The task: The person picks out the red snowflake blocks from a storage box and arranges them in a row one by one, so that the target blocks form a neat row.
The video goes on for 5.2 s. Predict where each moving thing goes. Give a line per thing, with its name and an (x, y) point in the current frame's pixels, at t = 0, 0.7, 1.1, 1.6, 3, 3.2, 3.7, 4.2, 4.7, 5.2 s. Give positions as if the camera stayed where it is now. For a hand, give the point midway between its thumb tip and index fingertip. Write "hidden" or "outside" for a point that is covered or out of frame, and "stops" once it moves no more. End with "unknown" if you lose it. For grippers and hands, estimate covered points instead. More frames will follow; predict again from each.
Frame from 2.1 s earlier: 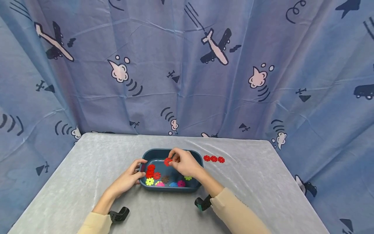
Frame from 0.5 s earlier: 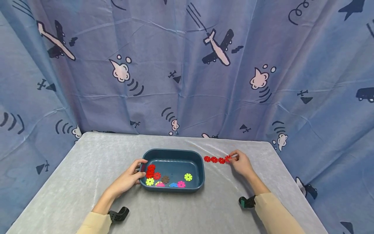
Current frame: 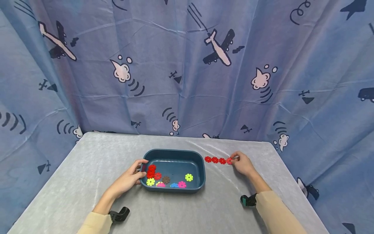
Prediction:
right hand: (238, 159) (238, 159) (238, 159) (234, 155) (175, 159) (171, 163) (165, 169) (164, 175) stops

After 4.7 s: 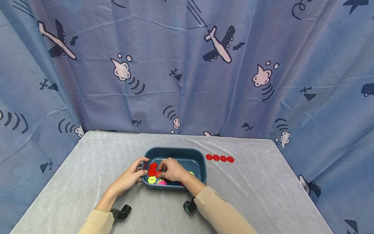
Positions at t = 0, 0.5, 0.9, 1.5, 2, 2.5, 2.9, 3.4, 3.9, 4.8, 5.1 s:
red snowflake block: (158, 174) (158, 174) (159, 174) (162, 173) (173, 168) (191, 162) (212, 158) (232, 155) (239, 159) stops
right hand: (165, 173) (165, 174) (166, 173) (169, 171) (180, 166) (199, 161) (219, 157) (240, 154) (246, 158) (245, 159) (242, 157)

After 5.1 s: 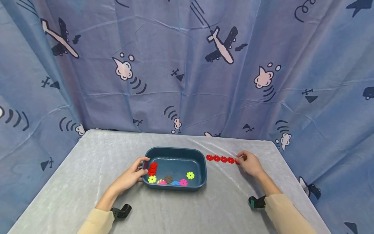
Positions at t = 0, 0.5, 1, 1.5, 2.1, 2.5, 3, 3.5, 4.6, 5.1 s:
right hand: (242, 158) (224, 154) (204, 151) (185, 155) (168, 158) (163, 162) (161, 164) (160, 165) (162, 166) (165, 164)

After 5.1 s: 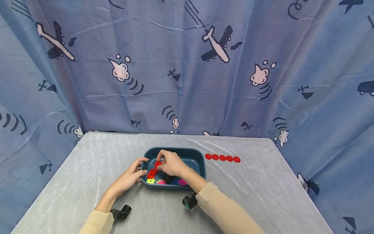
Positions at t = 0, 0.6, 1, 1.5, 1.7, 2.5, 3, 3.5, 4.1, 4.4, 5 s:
red snowflake block: (158, 165) (181, 163) (208, 157) (226, 153) (233, 153) (244, 159) stops
right hand: (164, 164) (187, 163) (214, 157) (233, 152) (240, 152) (252, 158) (251, 156) (236, 149) (207, 149) (193, 153) (170, 160)

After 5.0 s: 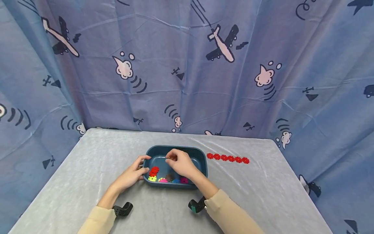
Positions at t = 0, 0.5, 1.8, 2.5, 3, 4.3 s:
red snowflake block: (155, 170) (155, 170) (156, 172) (160, 168) (170, 162) (228, 157)
right hand: (173, 159) (164, 165) (162, 171) (166, 166) (178, 161) (234, 157)

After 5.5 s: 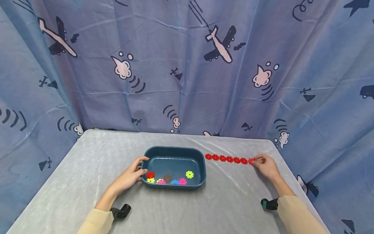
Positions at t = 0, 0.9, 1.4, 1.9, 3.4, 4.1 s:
right hand: (259, 161) (241, 154) (220, 151) (199, 154) (158, 172) (159, 174)

